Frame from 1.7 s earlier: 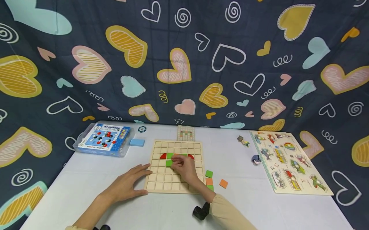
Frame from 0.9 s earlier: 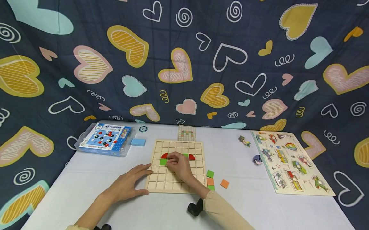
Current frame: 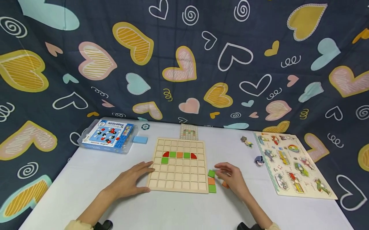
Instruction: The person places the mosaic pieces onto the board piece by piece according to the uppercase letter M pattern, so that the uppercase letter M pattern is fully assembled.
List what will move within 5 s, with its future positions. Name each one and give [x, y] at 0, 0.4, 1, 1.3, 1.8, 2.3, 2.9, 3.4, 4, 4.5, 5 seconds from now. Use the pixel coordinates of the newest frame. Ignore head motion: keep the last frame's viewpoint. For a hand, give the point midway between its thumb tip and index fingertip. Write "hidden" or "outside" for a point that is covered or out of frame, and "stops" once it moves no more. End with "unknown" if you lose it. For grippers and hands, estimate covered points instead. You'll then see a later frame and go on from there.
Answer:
orange square tile: [224, 184] [224, 184] [226, 179] [219, 174] [207, 169] [195, 168] [175, 167] [170, 167] [166, 168] stops
right hand: [212, 171] [227, 183] [227, 179] [220, 174] [208, 169] [195, 167] [176, 166] [170, 166] [166, 167] [165, 166] [171, 163]

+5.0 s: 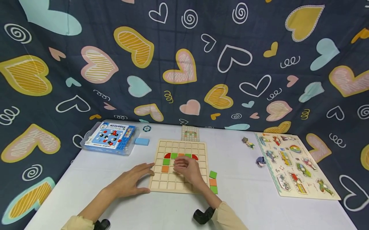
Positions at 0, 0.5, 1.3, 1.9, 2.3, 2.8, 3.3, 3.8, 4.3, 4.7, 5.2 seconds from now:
green square tile: [213, 174] [213, 174] [212, 171] [212, 170] [212, 167] [203, 163] [191, 162] [185, 163] [181, 163] stops
right hand: [172, 165] [205, 166] [213, 170] [213, 170] [213, 168] [204, 164] [192, 161] [185, 163] [183, 162] [183, 161] [209, 171]

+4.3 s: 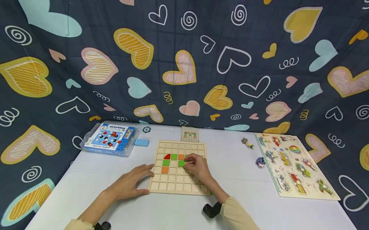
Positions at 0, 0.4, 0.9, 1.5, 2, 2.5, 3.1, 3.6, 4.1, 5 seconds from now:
green square tile: [213, 191] [213, 191] [213, 191] [213, 191] [214, 190] [215, 183] [206, 168] [201, 165] [198, 164] [195, 164]
right hand: [182, 162] [182, 162] [209, 171] [215, 183] [214, 188] [216, 184] [207, 169] [201, 165] [198, 164] [208, 171]

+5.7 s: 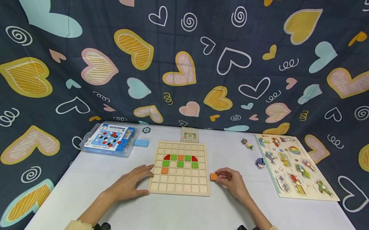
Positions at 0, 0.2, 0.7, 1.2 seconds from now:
orange square tile: [214, 177] [211, 176] [202, 173] [197, 172]
right hand: [214, 177] [212, 176] [202, 174] [197, 172]

